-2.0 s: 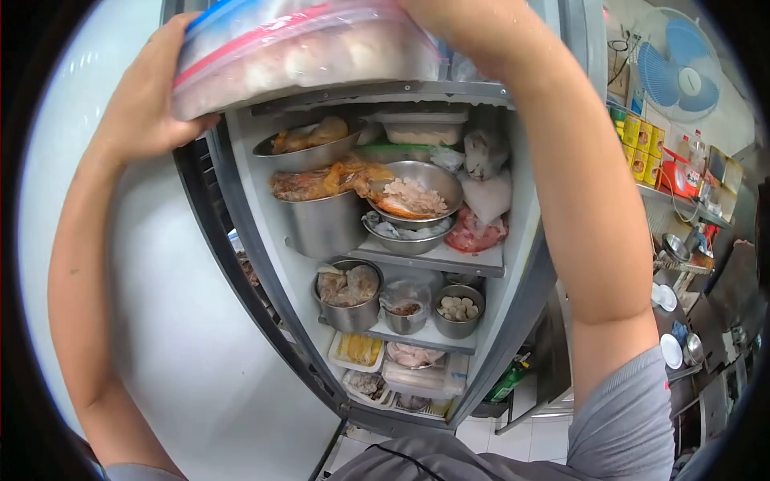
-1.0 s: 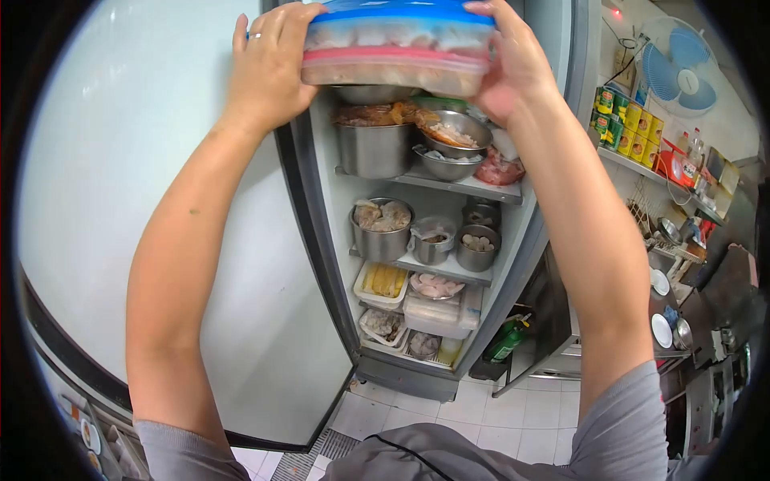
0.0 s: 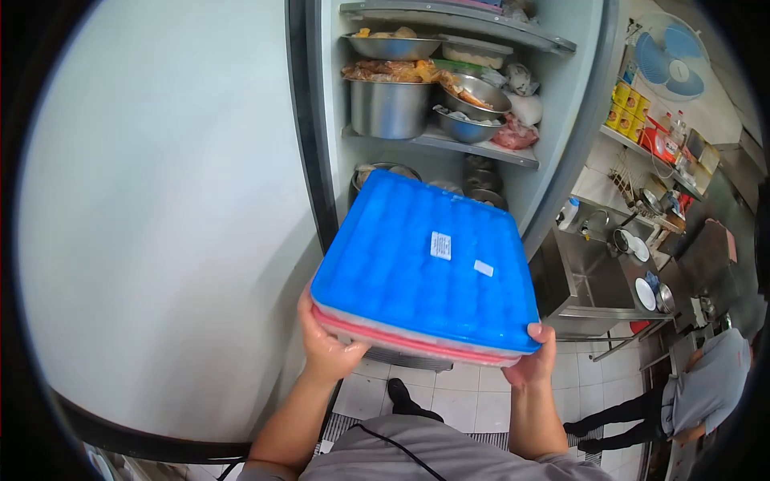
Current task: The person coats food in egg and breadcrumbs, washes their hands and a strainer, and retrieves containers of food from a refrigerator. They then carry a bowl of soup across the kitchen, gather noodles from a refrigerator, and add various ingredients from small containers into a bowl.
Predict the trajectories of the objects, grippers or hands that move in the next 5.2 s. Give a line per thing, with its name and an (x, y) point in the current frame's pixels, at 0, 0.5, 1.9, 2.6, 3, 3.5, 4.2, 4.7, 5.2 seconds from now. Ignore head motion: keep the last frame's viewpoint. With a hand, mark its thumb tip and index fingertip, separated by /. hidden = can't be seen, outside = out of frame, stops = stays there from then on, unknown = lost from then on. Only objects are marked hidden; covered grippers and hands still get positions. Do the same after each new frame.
stacked plastic containers with blue and pink lids: (427, 267) (438, 197) (423, 174) (423, 177) (454, 179) (450, 173) (446, 175) stops
steel pot of bagged meat: (379, 176) hidden (383, 197) (381, 198) (368, 195) stops
left hand: (377, 328)/(315, 276) (399, 224)/(361, 181) (435, 211)/(428, 202) (446, 205)/(434, 192) (436, 167)/(438, 156) (434, 165)/(436, 152) (432, 169)/(434, 151) (438, 163)/(437, 144) (429, 169)/(428, 158)
right hand: (535, 322)/(506, 289) (518, 214)/(496, 203) (474, 143)/(458, 147) (478, 148)/(468, 150) (478, 148)/(471, 149) (482, 128)/(486, 127) (474, 137)/(481, 135) (443, 188)/(452, 180) (439, 213)/(443, 197)

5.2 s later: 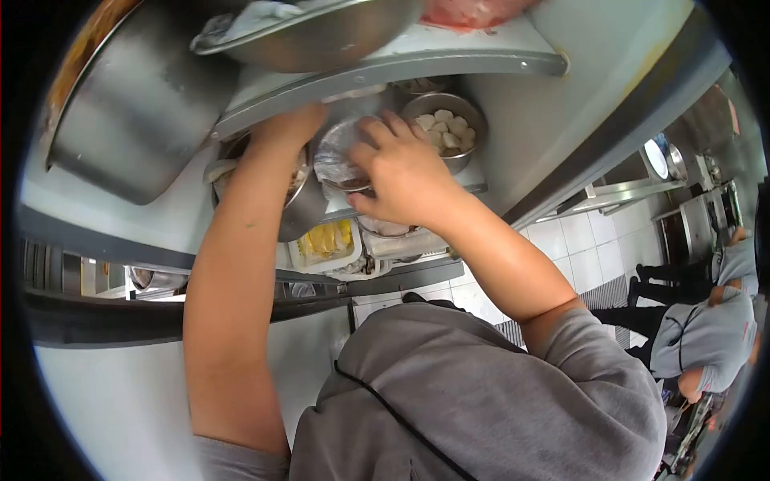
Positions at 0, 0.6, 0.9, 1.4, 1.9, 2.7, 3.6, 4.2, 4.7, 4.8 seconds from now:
stacked plastic containers with blue and pink lids: (354, 94) (349, 96) (357, 100) (341, 95) (323, 91) stops
steel pot of bagged meat: (265, 186) (275, 201) (276, 197) (271, 195) (271, 173) hidden hidden hidden hidden hidden
small steel pot lined with plastic: (346, 154) (364, 142) (364, 142) (350, 140) (343, 140) hidden hidden hidden hidden hidden
steel bowl of breaded food: hidden hidden hidden hidden hidden (629, 431) (629, 431) (628, 430) (619, 405) (616, 402)
plate of white dumplings: hidden hidden hidden hidden hidden (610, 477) (607, 466) (609, 464) (614, 460) (615, 460)
left hand: (320, 97)/(313, 76) (324, 110)/(313, 73) (331, 95)/(312, 76) (296, 170)/(263, 149) (287, 182)/(261, 165) (535, 360)/(548, 348) (623, 431)/(621, 427) (627, 419)/(624, 421) (612, 394)/(610, 396) (609, 392)/(607, 394)
right hand: (362, 188)/(359, 154) (325, 202)/(292, 179) (324, 202)/(293, 177) (333, 187)/(310, 153) (345, 182)/(341, 142) (544, 459)/(556, 452) (590, 470)/(589, 470) (589, 470)/(589, 469) (597, 468)/(595, 467) (598, 467)/(596, 467)

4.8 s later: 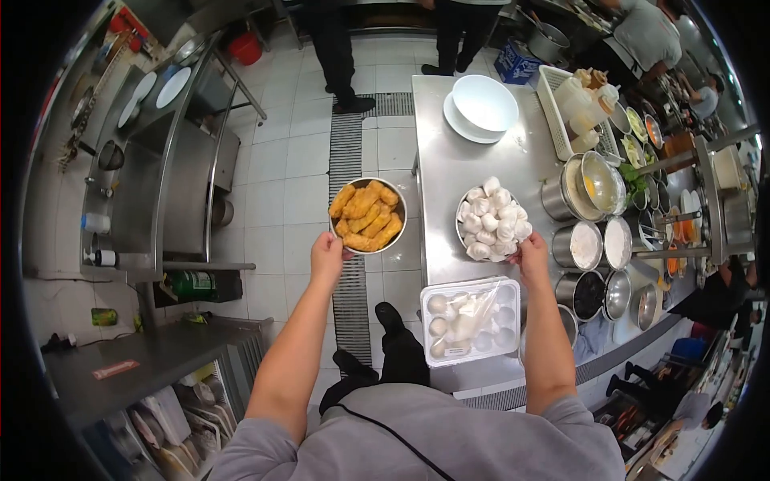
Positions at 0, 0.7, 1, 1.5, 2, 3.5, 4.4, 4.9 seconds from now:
steel bowl of breaded food: (367, 215) (214, 340) (147, 427) (108, 453) hidden hidden hidden hidden
plate of white dumplings: (493, 222) (441, 222) (399, 246) (329, 306) (261, 390) (110, 449) (96, 429) hidden
left hand: (339, 235)/(341, 238) (214, 368)/(217, 365) (162, 448)/(164, 441) (121, 466)/(122, 462) (92, 428)/(91, 422) unknown
right hand: (518, 231)/(516, 233) (479, 218)/(475, 212) (446, 232)/(441, 227) (384, 291)/(377, 278) (317, 366)/(313, 357) (105, 445)/(109, 444) (94, 434)/(98, 440) unknown

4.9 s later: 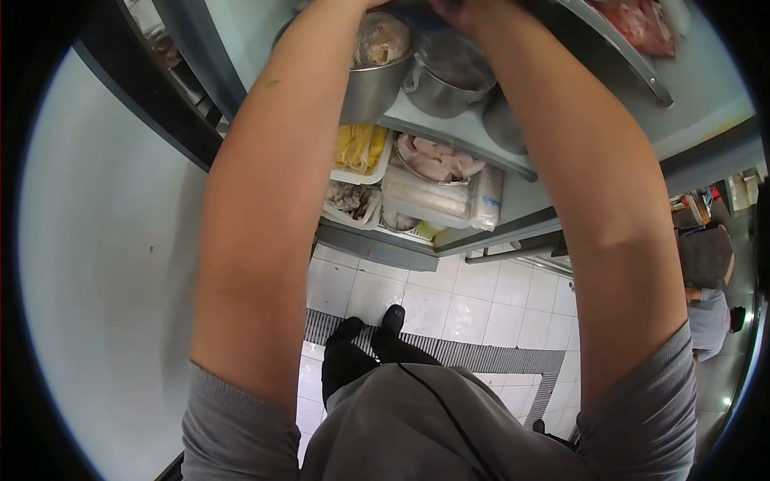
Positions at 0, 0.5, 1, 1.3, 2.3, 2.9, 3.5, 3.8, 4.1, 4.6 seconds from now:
left hand: outside outside (408, 0)/outside (392, 2)/outside (353, 56)/outside (431, 308)/(443, 295) (510, 419)/(518, 415) (490, 432)/(498, 430) (460, 362)/(467, 349) (447, 368)/(454, 357)
right hand: outside outside outside outside outside (535, 442)/(550, 436) outside outside outside outside

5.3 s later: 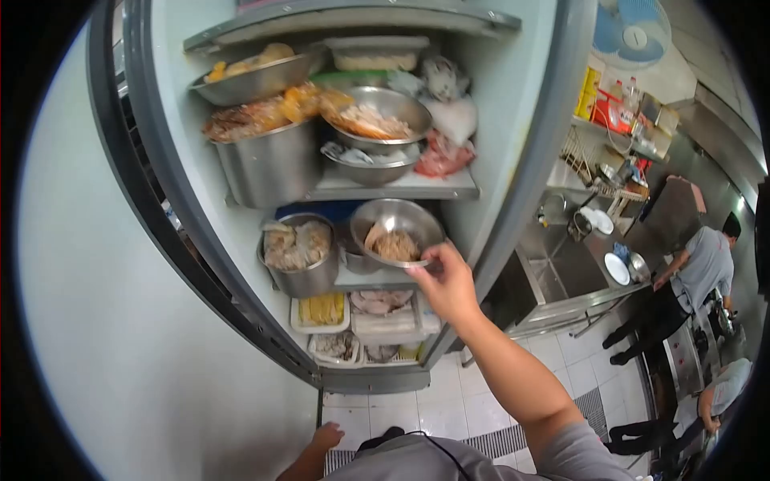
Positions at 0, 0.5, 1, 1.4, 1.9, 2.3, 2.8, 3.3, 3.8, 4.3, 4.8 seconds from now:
small steel bowl of sliced meat: (396, 233) (391, 205) hidden hidden hidden hidden hidden (366, 214) hidden hidden hidden
white plastic tray of buns: outside outside outside outside outside outside (611, 369) outside hidden hidden hidden
left hand: (344, 429)/(337, 424) (334, 442)/(329, 436) (345, 452)/(341, 451) (370, 437)/(366, 435) outside outside (536, 434)/(507, 313) unknown
right hand: (409, 269)/(424, 257) (376, 202)/(400, 195) (461, 373)/(472, 344) outside outside outside (647, 342)/(635, 302) outside (513, 412)/(535, 381) unknown

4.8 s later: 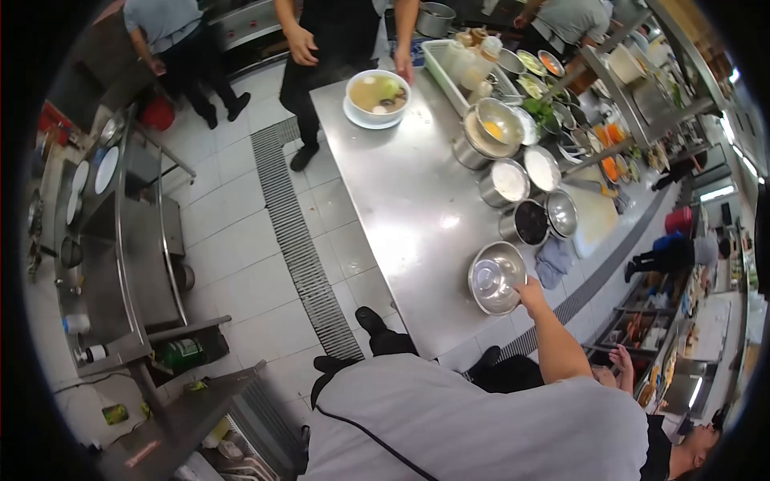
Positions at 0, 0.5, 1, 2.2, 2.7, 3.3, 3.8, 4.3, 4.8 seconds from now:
white soup bowl on a saucer: (377, 97) (377, 97) (377, 97) (377, 97) (449, 133) (627, 367) (640, 408) (626, 446) (615, 448)
left hand: (301, 444)/(284, 438) (310, 450)/(289, 442) (304, 306)/(292, 273) (350, 90)/(350, 86) (401, 112)/(395, 103) (607, 336)/(606, 314) (633, 391)/(636, 380) (622, 432)/(624, 426) (607, 437)/(611, 430)
right hand: (514, 282)/(514, 279) (506, 268)/(504, 262) (427, 213)/(434, 187) (402, 103)/(406, 102) (484, 158)/(482, 151) (626, 383)/(623, 369) (620, 428)/(617, 425) (605, 459)/(605, 458) (596, 461)/(594, 459)

